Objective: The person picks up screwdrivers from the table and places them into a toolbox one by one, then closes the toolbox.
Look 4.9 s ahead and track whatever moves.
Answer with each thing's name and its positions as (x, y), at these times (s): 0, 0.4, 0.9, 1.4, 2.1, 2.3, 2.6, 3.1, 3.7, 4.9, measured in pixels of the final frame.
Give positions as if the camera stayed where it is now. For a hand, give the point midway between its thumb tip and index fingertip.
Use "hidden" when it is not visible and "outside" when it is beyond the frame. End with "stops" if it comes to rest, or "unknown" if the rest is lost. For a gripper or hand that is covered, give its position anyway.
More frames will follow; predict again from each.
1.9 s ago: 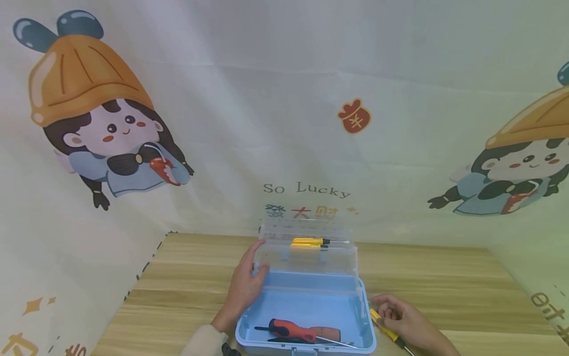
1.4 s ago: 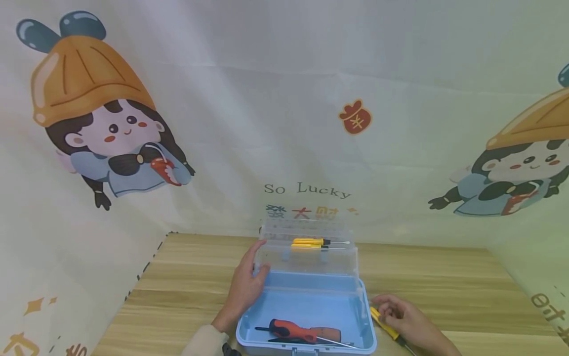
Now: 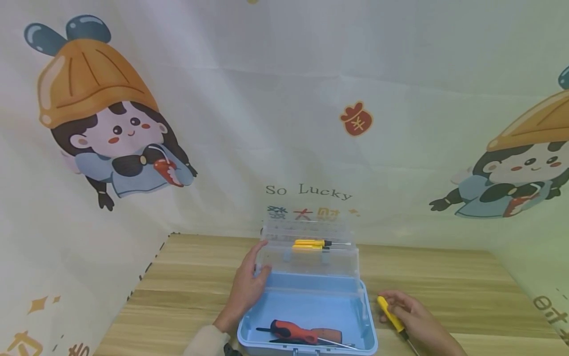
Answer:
yellow-handled screwdriver: (396, 321) (395, 318) (395, 313) (397, 307) (399, 290) (399, 285) (395, 277) (387, 265) (371, 255) (346, 239)
right hand: (368, 291) (369, 289) (369, 284) (372, 280) (377, 267) (376, 263) (374, 258) (368, 249) (354, 244) (332, 232)

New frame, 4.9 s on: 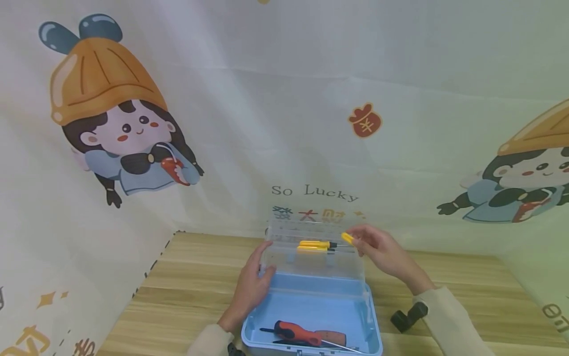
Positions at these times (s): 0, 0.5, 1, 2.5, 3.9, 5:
yellow-handled screwdriver: (352, 241) (344, 236) (337, 233) (317, 231) (313, 236) (312, 236)
right hand: (338, 233) (330, 230) (324, 227) (305, 226) stops

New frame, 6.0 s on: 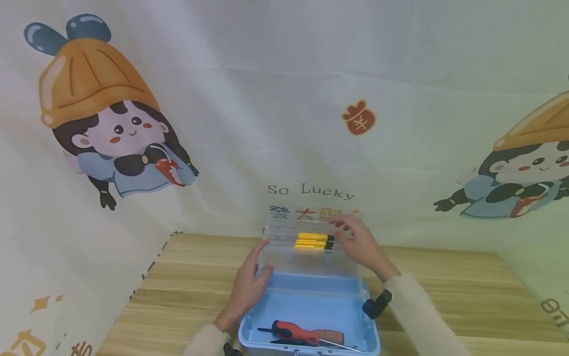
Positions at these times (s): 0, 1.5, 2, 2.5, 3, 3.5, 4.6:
blue toolbox with clear lid: (309, 293) (309, 293) (309, 293) (310, 290) (310, 289) (310, 285) (311, 280)
left hand: (265, 247) (247, 231) (246, 231) (245, 228) (244, 225) (244, 223) (243, 218)
right hand: (322, 223) (346, 238) (348, 236) (353, 234) (354, 231) (357, 228) (360, 221)

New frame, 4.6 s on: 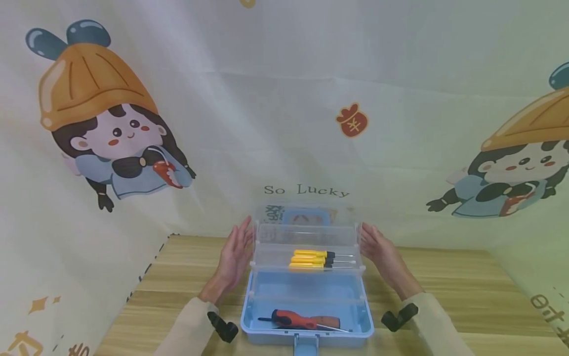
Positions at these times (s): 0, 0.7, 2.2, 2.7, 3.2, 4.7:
left hand: (240, 219) (237, 217) (236, 230) (235, 238) (234, 245) (239, 251)
right hand: (355, 221) (355, 220) (365, 233) (367, 240) (366, 246) (357, 257)

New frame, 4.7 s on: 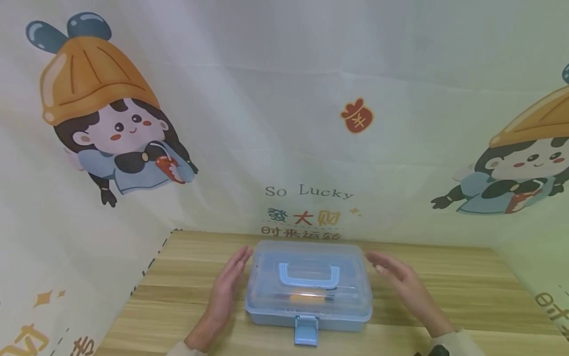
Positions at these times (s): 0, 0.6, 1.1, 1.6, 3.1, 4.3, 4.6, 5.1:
left hand: (242, 248) (281, 251) (290, 258) stops
right hand: (360, 254) (311, 276) (294, 298) (294, 311) (295, 300) (290, 309) (290, 304) (293, 302)

